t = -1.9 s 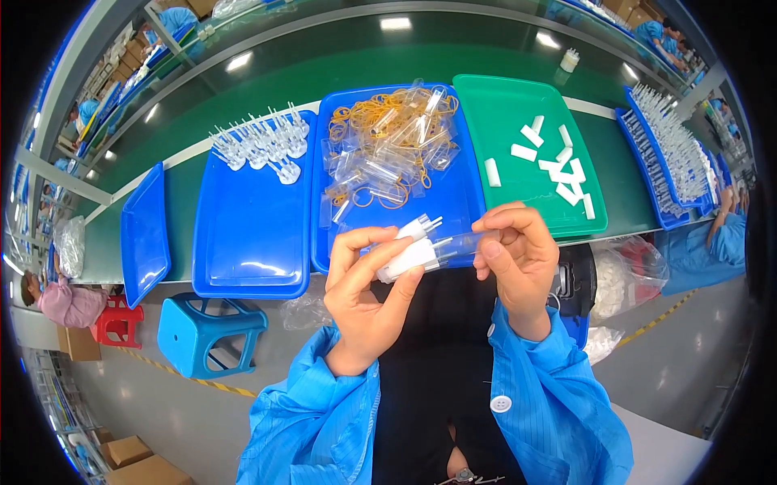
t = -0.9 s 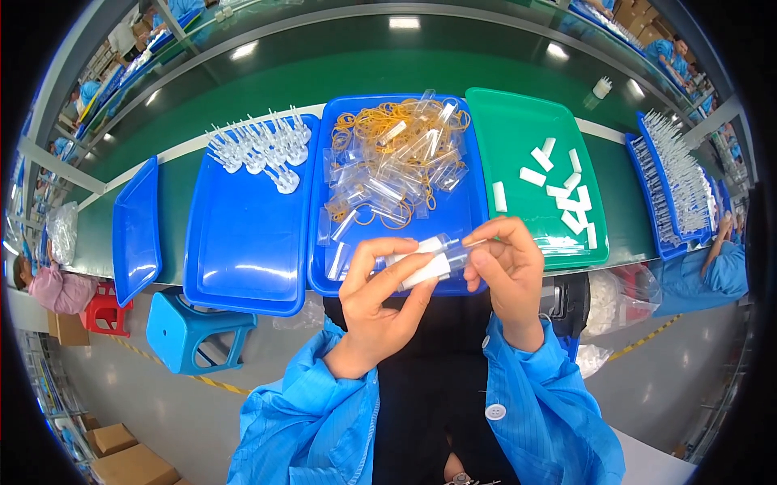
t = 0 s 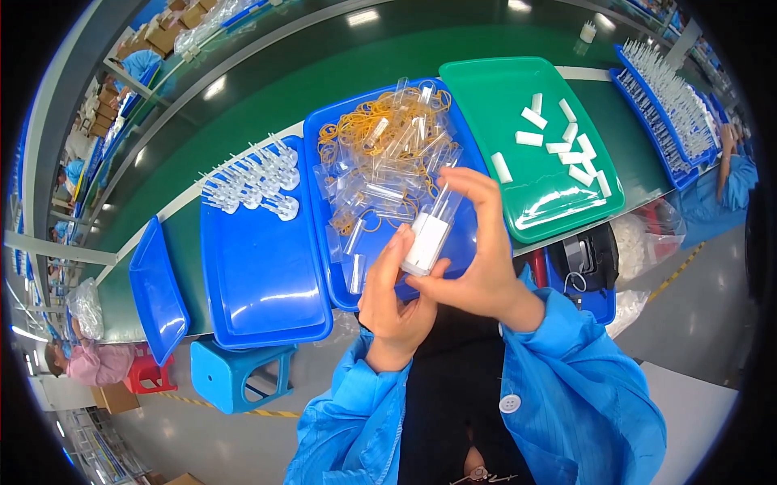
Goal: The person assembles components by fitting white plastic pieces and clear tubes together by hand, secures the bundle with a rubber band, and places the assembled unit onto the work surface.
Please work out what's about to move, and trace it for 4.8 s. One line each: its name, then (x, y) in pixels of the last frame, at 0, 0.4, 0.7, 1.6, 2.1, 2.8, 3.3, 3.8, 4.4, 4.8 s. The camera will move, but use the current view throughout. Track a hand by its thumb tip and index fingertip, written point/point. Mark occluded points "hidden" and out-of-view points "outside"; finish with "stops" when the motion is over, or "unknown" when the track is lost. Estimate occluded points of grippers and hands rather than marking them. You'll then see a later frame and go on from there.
white pronged assembly: (425, 242) (421, 243) (383, 245) (463, 292) (468, 298) (383, 255) (379, 245) (395, 252) (397, 264) (450, 262)
clear plastic tube: (442, 210) (432, 241) hidden hidden hidden hidden hidden hidden hidden hidden
yellow rubber band: hidden hidden hidden hidden hidden (448, 104) (439, 105) (421, 234) (412, 261) (447, 261)
left hand: (444, 261)/(394, 236) (439, 264)/(383, 240) (354, 251)/(379, 218) (482, 333)/(417, 249) (475, 332)/(437, 254) (398, 279)/(370, 233) (380, 265)/(373, 223) (417, 266)/(397, 230) (388, 290)/(383, 239) (455, 289)/(433, 251)
right hand: (420, 270)/(450, 182) (415, 278)/(433, 207) (561, 392)/(606, 301) (462, 326)/(451, 232) (475, 331)/(468, 243) (454, 97)/(460, 93) (451, 79)/(446, 81) (424, 274)/(390, 218) (452, 265)/(413, 210) (442, 280)/(444, 241)

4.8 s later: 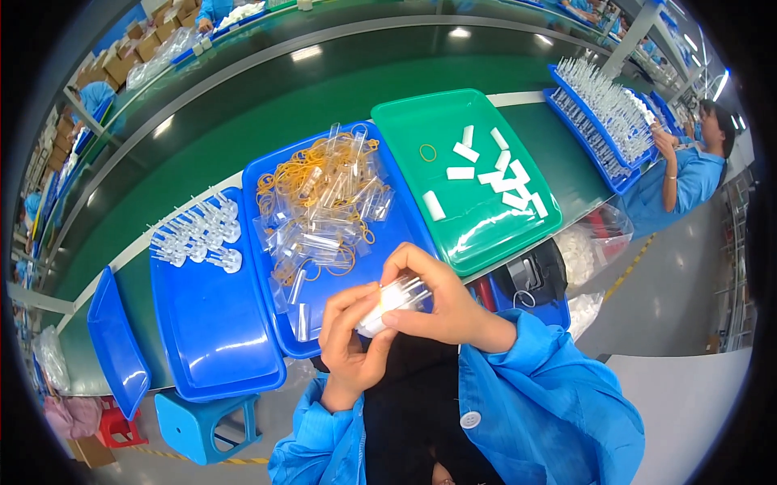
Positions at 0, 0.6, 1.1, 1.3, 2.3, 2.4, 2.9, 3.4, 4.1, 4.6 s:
white pronged assembly: (391, 304) (566, 158) stops
white round base with prongs: (228, 259) (226, 263) (266, 299) (369, 299) (387, 302) stops
white plastic piece: (539, 205) (539, 205) (536, 205) (506, 222) (440, 267) (438, 273) (420, 277) (412, 273) (389, 309) (392, 309)
white plastic piece: (433, 205) (433, 205) (433, 205) (433, 205) (433, 205) (433, 205) (433, 205) (433, 205) (433, 205) (453, 211)
left hand: (400, 327)/(374, 295) (238, 277)/(220, 263) (268, 318)/(249, 293) (359, 325)/(334, 295) (389, 329)/(358, 299) (392, 332)/(364, 301) (395, 327)/(368, 298) (396, 327)/(367, 298) (399, 324)/(376, 296) (393, 325)/(374, 306)
right hand: (385, 321)/(384, 284) (572, 156)/(586, 147) (534, 205)/(536, 198) (516, 218)/(514, 205) (457, 254)/(456, 246) (457, 252)/(458, 242) (441, 264)/(450, 253) (433, 262)/(446, 256) (430, 296)/(416, 284) (454, 213)/(443, 197)

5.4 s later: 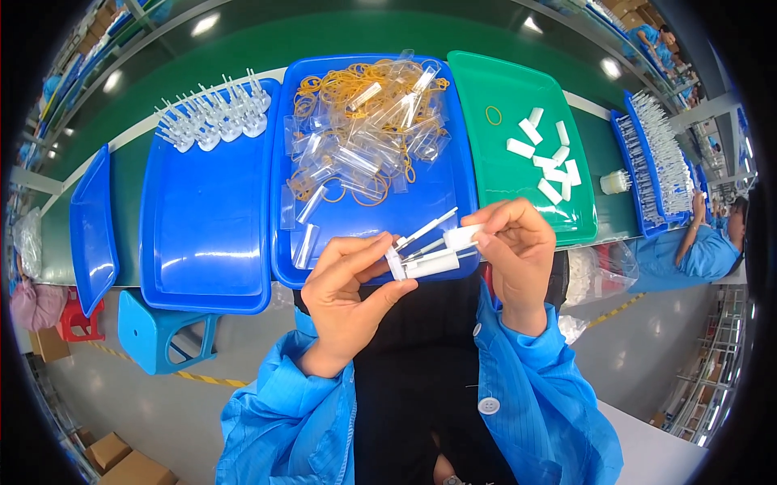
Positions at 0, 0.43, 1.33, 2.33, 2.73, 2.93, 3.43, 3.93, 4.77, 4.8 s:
white plastic piece: (464, 236) (466, 234) (429, 259) (433, 264) hidden hidden hidden hidden hidden hidden
white plastic piece: (550, 192) (550, 192) (550, 192) (472, 229) (437, 234) (433, 241) (422, 251) hidden hidden hidden
white plastic piece: (520, 148) (520, 148) (520, 148) (520, 148) (520, 148) (520, 148) (520, 148) (504, 197) (428, 249) (427, 253)
left hand: (411, 283)/(393, 237) (412, 283)/(396, 239) (419, 282)/(405, 238) (413, 286)/(400, 258) (412, 282)/(401, 246) (412, 281)/(400, 245) (407, 280)/(400, 239) (410, 283)/(397, 250) (411, 277)/(394, 243) (412, 278)/(394, 243)
right hand: (478, 236)/(483, 224) (480, 226)/(487, 218) (452, 266)/(443, 249) (481, 230)/(488, 218) (461, 241)/(459, 221) (458, 248)/(454, 228) (522, 165)/(522, 140) (514, 200)/(514, 178) (454, 257)/(448, 228) (456, 260)/(449, 231)

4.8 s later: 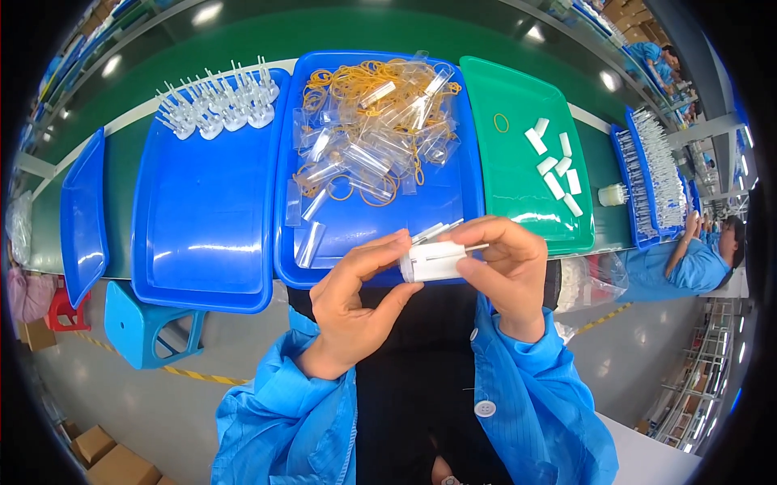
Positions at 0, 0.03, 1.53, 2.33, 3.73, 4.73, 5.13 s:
white round base with prongs: (431, 256) (432, 257) (415, 254) (420, 252) (348, 288) (396, 313) (389, 312)
white plastic piece: (438, 255) (438, 258) (421, 270) hidden hidden hidden hidden
white plastic piece: (572, 205) (572, 205) (460, 232) (421, 255) hidden hidden hidden
clear plastic tube: hidden hidden hidden hidden (436, 151) (437, 302) (434, 307)
left hand: (417, 282)/(402, 247) (417, 282)/(403, 247) (404, 288)/(398, 264) (404, 283)/(404, 257) (364, 309)/(345, 271) (404, 331)/(400, 312) (400, 329)/(405, 313)
right hand: (462, 263)/(457, 234) (463, 266)/(459, 237) (472, 230)/(474, 203) (452, 254)/(443, 234) (442, 162)/(437, 139) (445, 322)/(443, 286) (440, 325)/(436, 291)

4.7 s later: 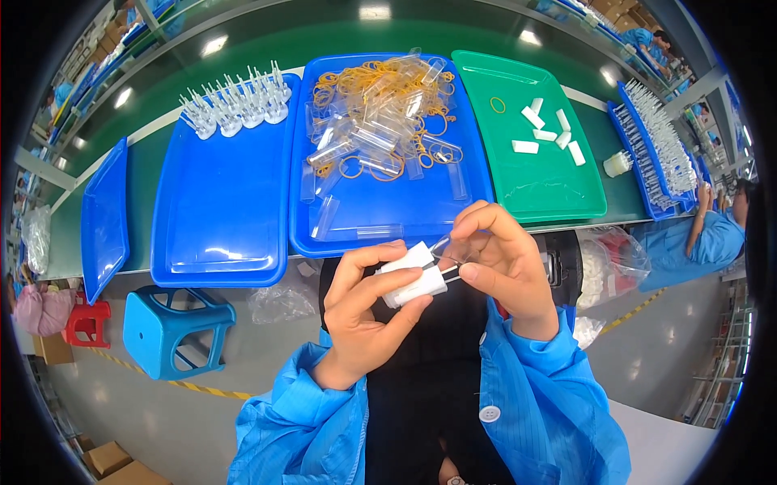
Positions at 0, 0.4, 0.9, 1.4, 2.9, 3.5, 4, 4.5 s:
white round base with prongs: (413, 274) (405, 274) (388, 275) (392, 275) (393, 271) (389, 275) (406, 256) (406, 259)
clear plastic tube: (452, 252) (449, 259) (454, 251) (440, 264) (432, 262) (428, 264) (432, 228) (417, 256)
left hand: (422, 296)/(416, 270) (418, 295)/(421, 270) (399, 287)/(389, 265) (405, 289)/(394, 268) (404, 285)/(397, 267) (403, 287)/(393, 272) (408, 282)/(403, 250) (416, 282)/(392, 255)
right hand: (461, 273)/(455, 235) (458, 278)/(450, 242) (471, 244)/(465, 225) (459, 250)/(460, 242) (445, 249)/(452, 232) (441, 252)/(449, 241) (392, 288)/(449, 202) (390, 287)/(432, 228)

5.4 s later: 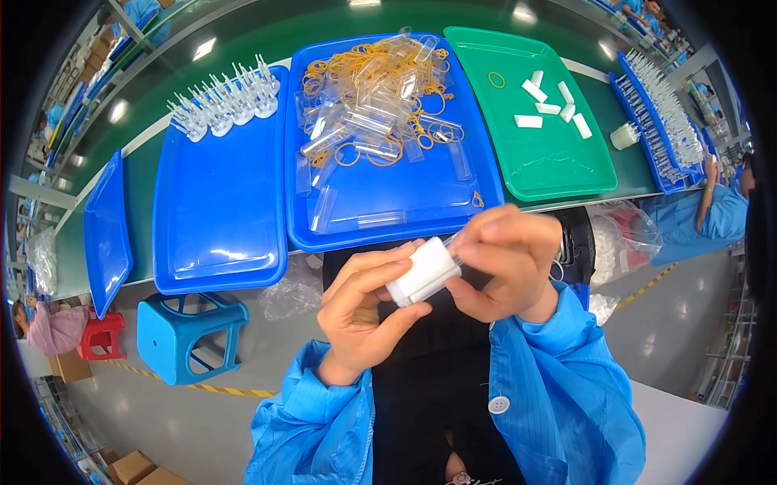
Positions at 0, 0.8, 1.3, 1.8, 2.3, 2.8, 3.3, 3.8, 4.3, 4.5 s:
white round base with prongs: (422, 272) (384, 238) (382, 239) (406, 249) (382, 250) (393, 258) (391, 257) (399, 257) (409, 233) (408, 236)
clear plastic tube: (442, 130) (442, 130) (466, 123) (454, 234) (443, 261) (449, 243) (446, 244) (446, 240) (436, 212) (419, 237)
left hand: (431, 303)/(410, 258) (395, 267)/(366, 240) (388, 265)/(369, 238) (410, 275)/(401, 249) (389, 267)/(379, 237) (402, 275)/(390, 250) (402, 273)/(391, 246) (409, 277)/(406, 254) (421, 255)/(408, 228) (425, 258)/(396, 228)
right hand: (444, 280)/(459, 253) (457, 150)/(463, 123) (468, 134)/(471, 115) (444, 251)/(448, 220) (445, 270)/(443, 238) (471, 241)/(472, 211) (463, 244)/(465, 218) (456, 241)/(457, 216) (398, 263)/(449, 185) (399, 265)/(431, 202)

